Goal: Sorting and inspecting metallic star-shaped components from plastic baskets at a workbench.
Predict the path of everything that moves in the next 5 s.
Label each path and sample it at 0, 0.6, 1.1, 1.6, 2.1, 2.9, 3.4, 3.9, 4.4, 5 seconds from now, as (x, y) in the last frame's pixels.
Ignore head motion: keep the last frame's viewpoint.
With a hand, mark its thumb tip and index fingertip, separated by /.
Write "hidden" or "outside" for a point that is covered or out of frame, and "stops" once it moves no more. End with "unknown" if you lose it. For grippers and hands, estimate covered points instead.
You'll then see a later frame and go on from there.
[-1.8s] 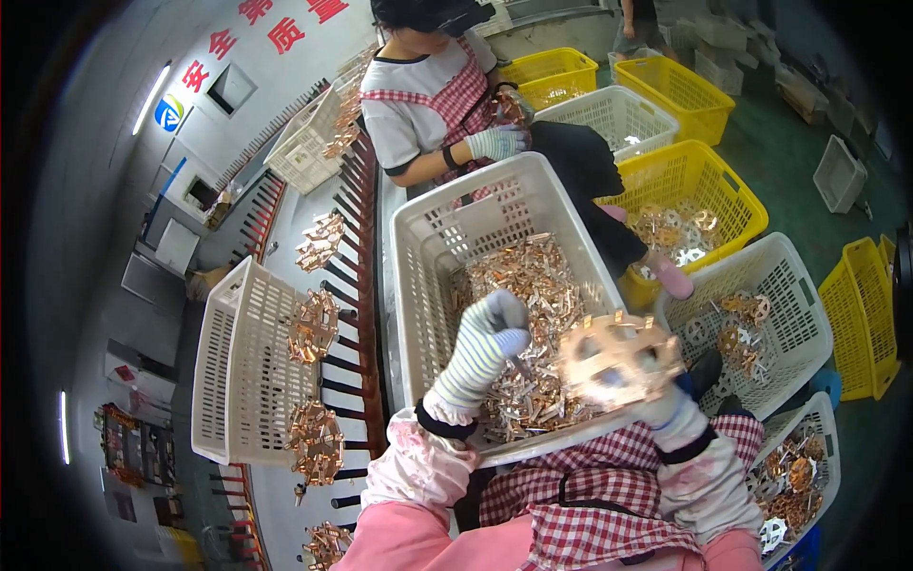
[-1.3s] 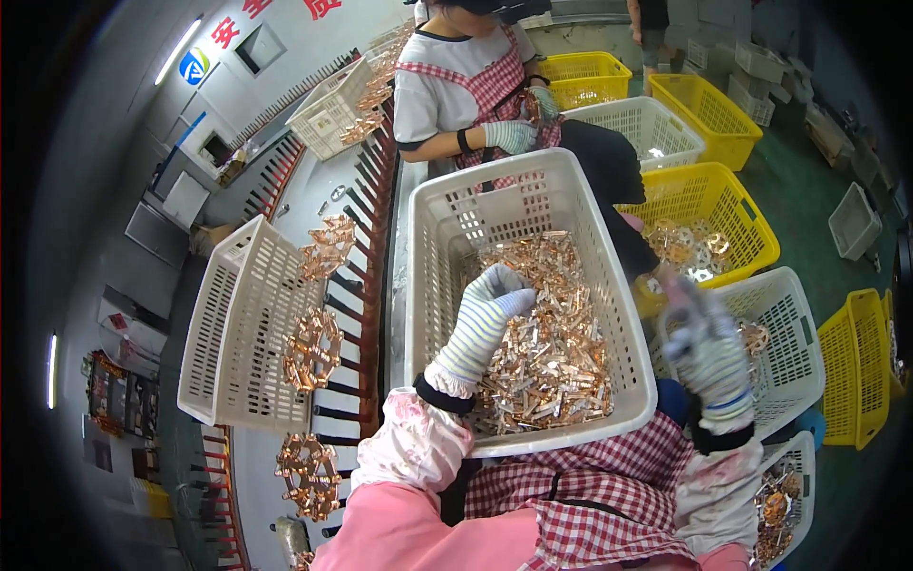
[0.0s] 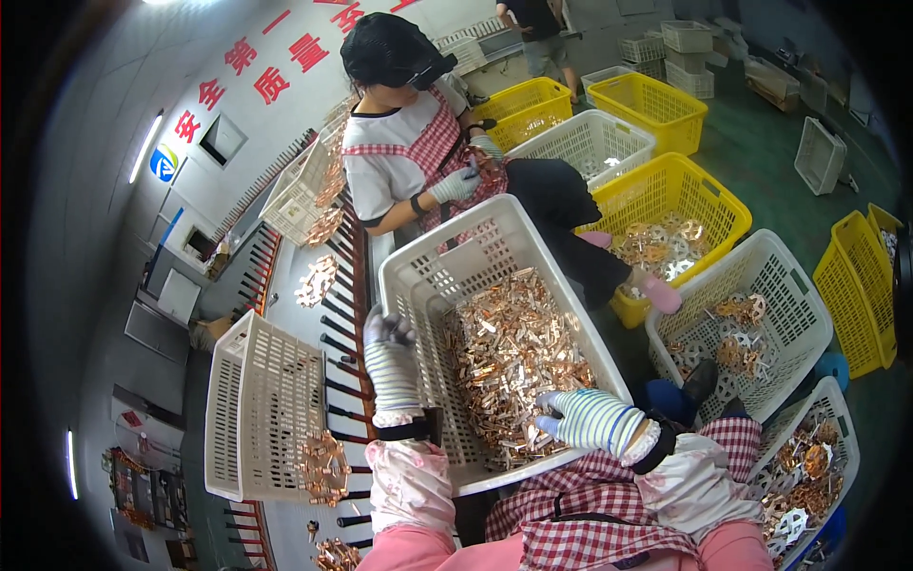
copper-plated disc with clipped parts: (317, 280) (312, 329) (295, 295) (546, 395) (543, 410) (552, 402) (550, 407) (546, 403) (549, 413) (548, 414)
left hand: (374, 317)/(380, 305) (316, 345)/(328, 333) (316, 342)/(327, 316) (531, 370)/(531, 352) (530, 376)/(527, 369) (525, 372)/(531, 358) (542, 368)/(539, 346) (529, 359)/(521, 355) (542, 372)/(535, 364) (535, 370)/(529, 365)
right hand: (537, 419)/(545, 397) (536, 420)/(545, 405) (534, 409)/(539, 379) (554, 413)/(553, 398) (553, 411)/(548, 362) (556, 425)/(562, 406) (562, 419)/(562, 410) (558, 427)/(558, 416) stops

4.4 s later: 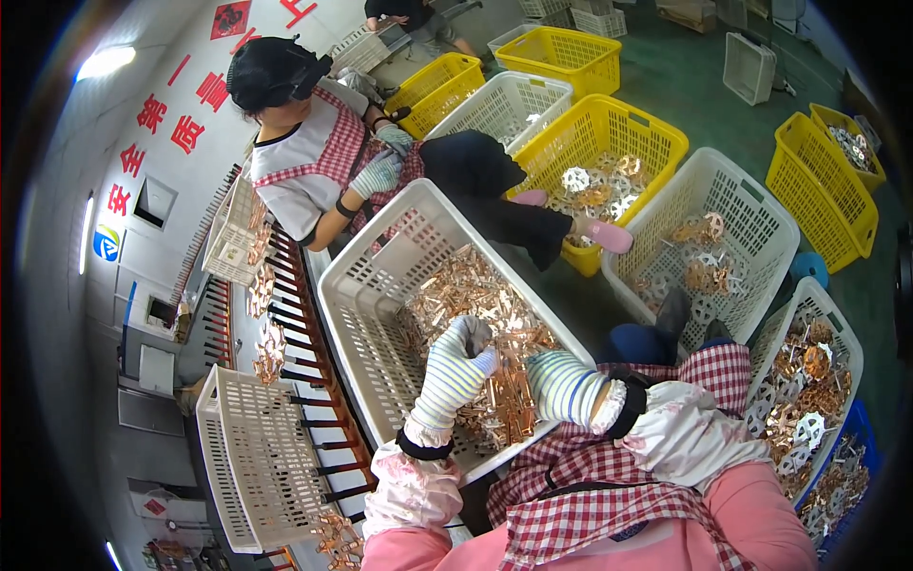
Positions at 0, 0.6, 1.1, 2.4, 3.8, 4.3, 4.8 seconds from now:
left hand: (493, 351)/(484, 345) (487, 350)/(479, 347) (490, 350)/(478, 350) (482, 349)/(474, 343) (488, 348)/(485, 328) (513, 392)/(498, 323) (495, 364)/(490, 340)
right hand: (529, 407)/(536, 392) (526, 402)/(532, 390) (528, 399)/(528, 387) (526, 397)/(534, 394) (527, 399)/(540, 396) (522, 401)/(516, 385) (526, 403)/(524, 384)

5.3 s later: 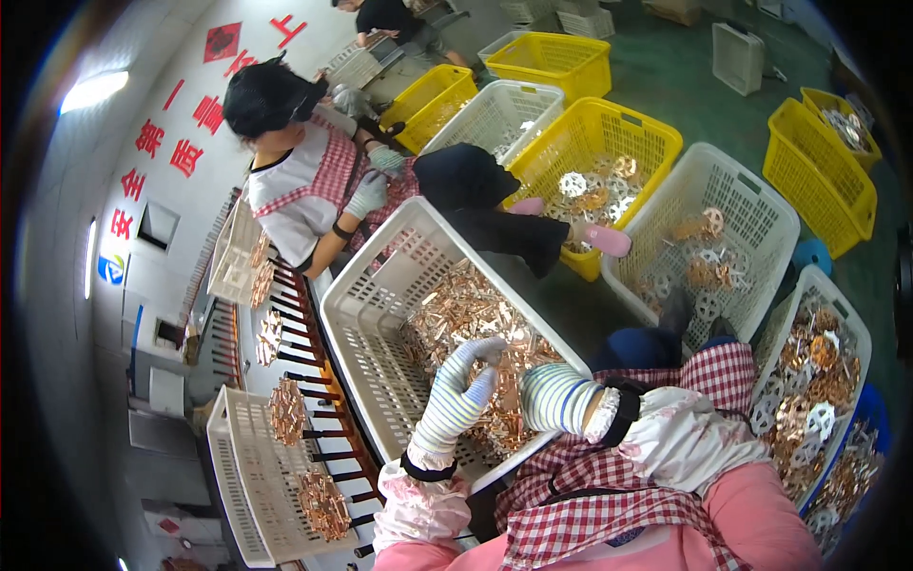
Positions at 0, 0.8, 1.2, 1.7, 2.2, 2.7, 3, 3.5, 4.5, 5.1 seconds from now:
copper-plated disc with clipped parts: (506, 401) (535, 382) hidden hidden hidden hidden hidden hidden hidden hidden
copper-plated disc with clipped parts: hidden (245, 350) (245, 350) (245, 350) (251, 409) (518, 387) (509, 392) stops
left hand: (497, 374)/(500, 343) (445, 334)/(444, 323) (438, 332)/(441, 322) (309, 372)/(330, 352) (272, 403)/(274, 383) (484, 358)/(485, 345) (487, 356)/(483, 336) (484, 376)/(484, 356) (483, 374)/(481, 364) (482, 377)/(475, 376)
right hand: (528, 409)/(532, 404) (536, 404)/(529, 384) (666, 198)/(643, 203) (499, 374)/(482, 373) (481, 417)/(482, 398) (515, 383)/(508, 377) (518, 399)/(520, 393) stops

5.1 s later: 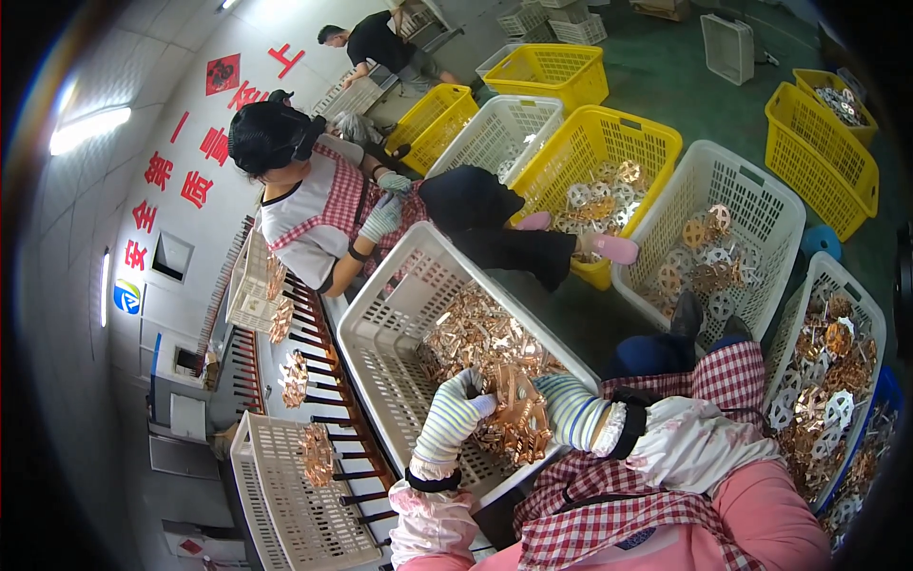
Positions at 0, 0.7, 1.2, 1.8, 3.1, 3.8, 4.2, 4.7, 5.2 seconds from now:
left hand: (493, 395)/(486, 394) (503, 389)/(493, 391) (480, 377)/(476, 377) (500, 383)/(500, 368) (515, 384)/(490, 382) (490, 387)/(488, 379) (492, 388)/(485, 388) (497, 379)/(498, 368) (493, 385)/(484, 382)

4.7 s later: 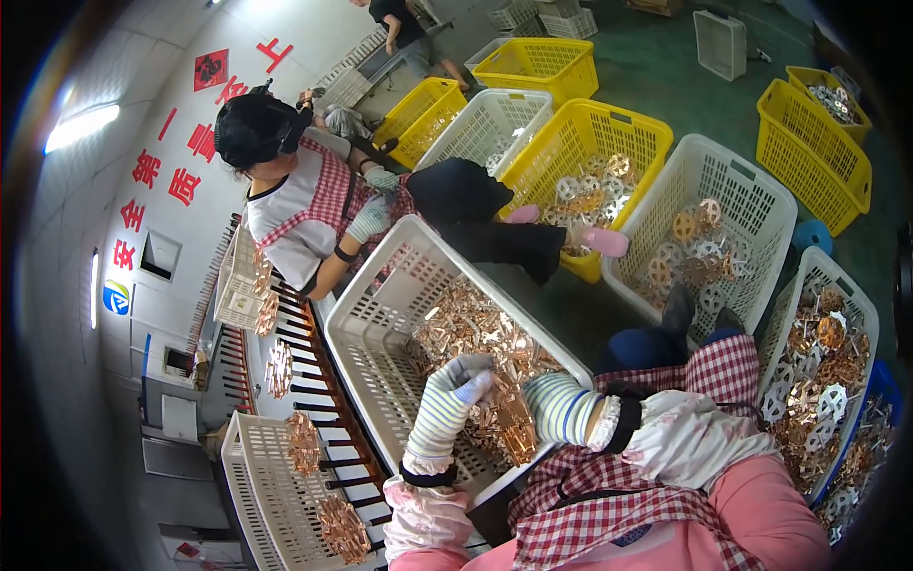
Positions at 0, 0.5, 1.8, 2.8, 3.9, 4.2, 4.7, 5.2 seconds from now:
left hand: (488, 375)/(489, 364) (485, 381)/(475, 379) (477, 388)/(473, 369) (470, 373)/(480, 367) (469, 377)/(471, 371) (472, 380)/(476, 371) (477, 383)/(474, 369) (477, 374)/(480, 366)
right hand: (528, 425)/(535, 414) (528, 417)/(526, 399) (529, 393)/(525, 386) (517, 380)/(512, 384) (513, 415)/(514, 405) (519, 419)/(518, 414) (525, 416)/(521, 407) (527, 421)/(523, 406)

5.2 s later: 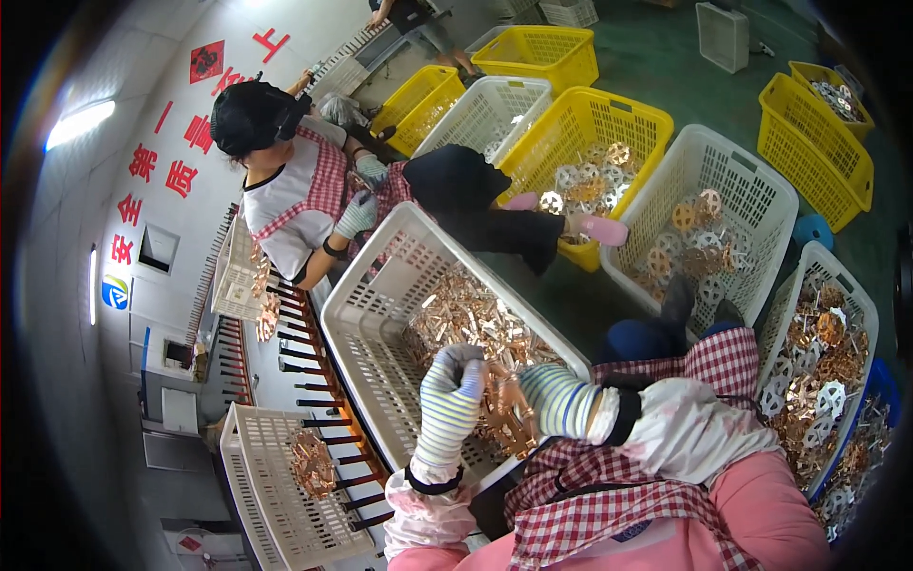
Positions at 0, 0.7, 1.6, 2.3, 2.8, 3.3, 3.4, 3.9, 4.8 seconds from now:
copper-plated disc with clipped parts: (506, 405) (499, 409) (508, 405) (516, 405) (519, 405) (523, 385) (518, 383) (520, 406) (514, 399)
left hand: (475, 363)/(478, 355) (467, 361)/(467, 351) (493, 365)/(494, 351) (495, 360)/(491, 345) (497, 358)/(490, 345) (441, 350)/(441, 344) (430, 352)/(431, 349) (510, 367)/(508, 352) (419, 362)/(420, 361)
right hand: (525, 410)/(522, 395) (516, 399)/(512, 382) (529, 406)/(531, 399) (533, 418)/(533, 406) (526, 373)/(509, 389) (528, 412)/(503, 390) (529, 409)/(513, 395) (535, 407)/(533, 402) (530, 403)/(528, 405)

